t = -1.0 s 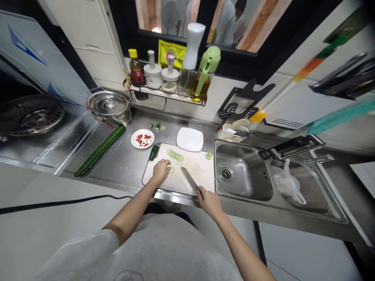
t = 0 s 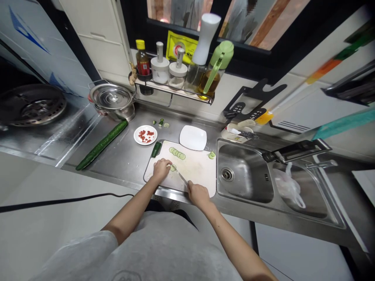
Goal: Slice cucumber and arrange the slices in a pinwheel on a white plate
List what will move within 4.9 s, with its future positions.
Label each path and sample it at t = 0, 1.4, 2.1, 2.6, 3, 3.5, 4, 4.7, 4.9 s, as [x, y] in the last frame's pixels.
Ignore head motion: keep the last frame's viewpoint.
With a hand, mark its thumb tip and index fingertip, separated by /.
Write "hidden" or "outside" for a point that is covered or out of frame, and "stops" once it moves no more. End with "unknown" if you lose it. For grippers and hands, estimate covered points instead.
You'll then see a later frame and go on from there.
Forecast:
kitchen knife: [183, 179] [186, 185] [195, 182] [194, 179] [196, 179] [201, 180] [200, 180] [182, 180] [181, 180]
cucumber slice: [173, 168] [173, 168] [170, 168] [161, 167] [159, 167] [158, 167] [158, 167] hidden hidden
cucumber slice: [183, 157] [183, 157] [183, 157] [183, 157] [183, 157] [184, 156] [183, 161] [171, 169] [171, 169]
left hand: [169, 166]/[171, 164] [169, 166]/[171, 164] [169, 167]/[170, 166] [157, 166]/[158, 165] [162, 163]/[163, 162] [183, 156]/[184, 153] [180, 160]/[182, 161] [166, 167]/[170, 165] [166, 168]/[170, 165]
right hand: [189, 186]/[189, 186] [197, 198]/[194, 195] [201, 193]/[201, 192] [199, 190]/[199, 189] [201, 189]/[201, 188] [206, 192]/[206, 192] [204, 190]/[205, 189] [189, 188]/[189, 188] [187, 188]/[188, 187]

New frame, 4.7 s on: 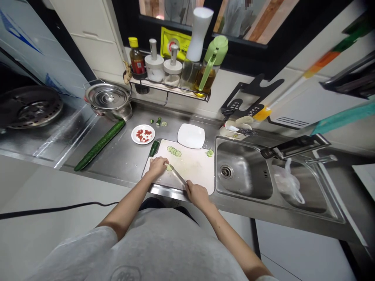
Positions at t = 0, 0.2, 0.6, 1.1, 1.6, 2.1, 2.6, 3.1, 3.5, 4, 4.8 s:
kitchen knife: [180, 178] [179, 178] [179, 178] [179, 179] [180, 179] [183, 184] [189, 184] [187, 183] [190, 181] [194, 180] [181, 180]
cucumber slice: [169, 168] [169, 167] [169, 168] [170, 168] [169, 167] [170, 168] [169, 168] [157, 165] [156, 165] [156, 166] hidden
cucumber slice: [179, 154] [179, 154] [179, 154] [179, 154] [179, 154] [179, 154] [179, 154] [179, 154] [179, 154] [179, 154] [168, 168]
left hand: [164, 165]/[168, 163] [164, 166]/[168, 163] [165, 166]/[168, 163] [165, 166]/[168, 164] [165, 166]/[168, 164] [166, 168]/[169, 164] [168, 167]/[169, 166] [153, 164]/[155, 162] [162, 161]/[162, 159] [178, 153]/[180, 152] [165, 165]/[167, 164]
right hand: [187, 186]/[187, 186] [185, 186]/[186, 185] [185, 185]/[185, 185] [186, 186]/[184, 184] [189, 190]/[186, 186] [191, 194]/[190, 193] [196, 195]/[195, 195] [194, 193]/[194, 193] [197, 191]/[198, 192] [201, 191]/[201, 193] [188, 188]/[188, 189]

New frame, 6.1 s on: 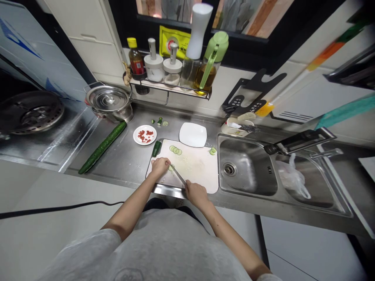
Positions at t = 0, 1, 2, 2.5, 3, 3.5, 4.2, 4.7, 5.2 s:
kitchen knife: [180, 178] [180, 178] [186, 186] [189, 183] [199, 177] [200, 178] [199, 177] [190, 178] [184, 176]
cucumber slice: [171, 168] [171, 168] [172, 168] [160, 166] [158, 166] hidden hidden hidden hidden
cucumber slice: [179, 152] [179, 152] [179, 152] [179, 152] [180, 151] [180, 151] [181, 154] [176, 166] [176, 166]
left hand: [167, 164]/[170, 164] [167, 164]/[170, 164] [169, 166]/[170, 164] [156, 166]/[158, 164] [179, 152]/[179, 148] [177, 151]/[179, 149] [179, 152]/[180, 154] [172, 161]/[174, 161] [172, 165]/[174, 162]
right hand: [187, 186]/[187, 186] [188, 188]/[186, 186] [195, 196]/[193, 195] [197, 192]/[196, 190] [206, 188]/[205, 186] [207, 189]/[207, 188] [206, 189]/[205, 189] [198, 188]/[197, 188] [193, 186]/[191, 184]

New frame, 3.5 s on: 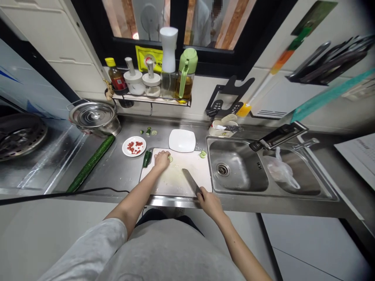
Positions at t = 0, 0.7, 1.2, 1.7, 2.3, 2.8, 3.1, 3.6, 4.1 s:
kitchen knife: [192, 183] [191, 182] [182, 184] [176, 183] [175, 183] [179, 187] [183, 188] [187, 187] [188, 183]
cucumber slice: [171, 158] [170, 161] [167, 174] [167, 173] [167, 174] [169, 173] [169, 174] [154, 176] hidden
left hand: [168, 158]/[170, 156] [169, 160]/[170, 161] [163, 169]/[165, 169] [163, 173]/[165, 170] [163, 173]/[165, 170] [165, 172]/[166, 171] [164, 173]/[167, 172] [149, 175]/[152, 172] [167, 159]/[169, 155]
right hand: [200, 193]/[200, 193] [198, 193]/[199, 193] [190, 194]/[190, 193] [186, 192]/[184, 190] [185, 194]/[181, 189] [190, 198]/[187, 194] [192, 199]/[190, 198] [194, 195]/[192, 194] [195, 192]/[194, 193]

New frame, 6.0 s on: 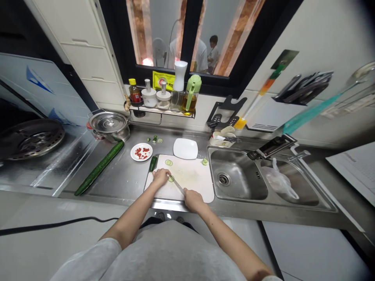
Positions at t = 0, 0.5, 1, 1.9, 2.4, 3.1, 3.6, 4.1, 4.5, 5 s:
kitchen knife: [179, 187] [181, 190] [190, 197] hidden hidden [190, 187] [179, 186] stops
cucumber slice: [170, 162] [170, 162] [170, 162] [170, 162] [172, 163] [171, 176] stops
left hand: [167, 176]/[170, 175] [167, 177]/[170, 175] [167, 179]/[169, 177] [168, 166]/[168, 161] [169, 161]/[171, 161] [168, 174]/[170, 173] stops
right hand: [188, 198]/[185, 194] [189, 200]/[186, 197] [198, 207]/[196, 207] unknown

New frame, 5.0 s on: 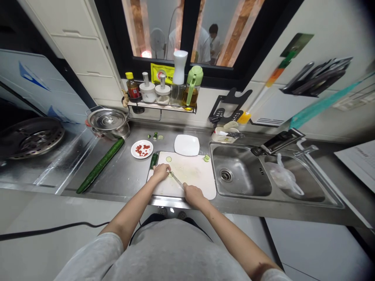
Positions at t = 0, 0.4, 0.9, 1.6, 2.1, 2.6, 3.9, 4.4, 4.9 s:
kitchen knife: [179, 181] [180, 184] [187, 190] [191, 184] [193, 183] [198, 187] [180, 183] stops
cucumber slice: [171, 174] [170, 174] [171, 174] [158, 177] [158, 178] [158, 178] hidden hidden hidden
cucumber slice: [169, 159] [169, 159] [169, 159] [169, 159] [169, 159] [170, 161] [171, 174] stops
left hand: [167, 173]/[169, 170] [166, 173]/[169, 170] [166, 173]/[169, 171] [155, 176]/[156, 175] [164, 166]/[164, 163] [168, 160]/[169, 159] [167, 171]/[170, 171] stops
right hand: [189, 193]/[184, 188] [190, 195]/[187, 192] [195, 197]/[194, 197] [197, 194]/[197, 194] [199, 193]/[199, 193] [204, 197]/[204, 196] [187, 191]/[186, 190] [187, 192]/[184, 189] [188, 194]/[185, 190]

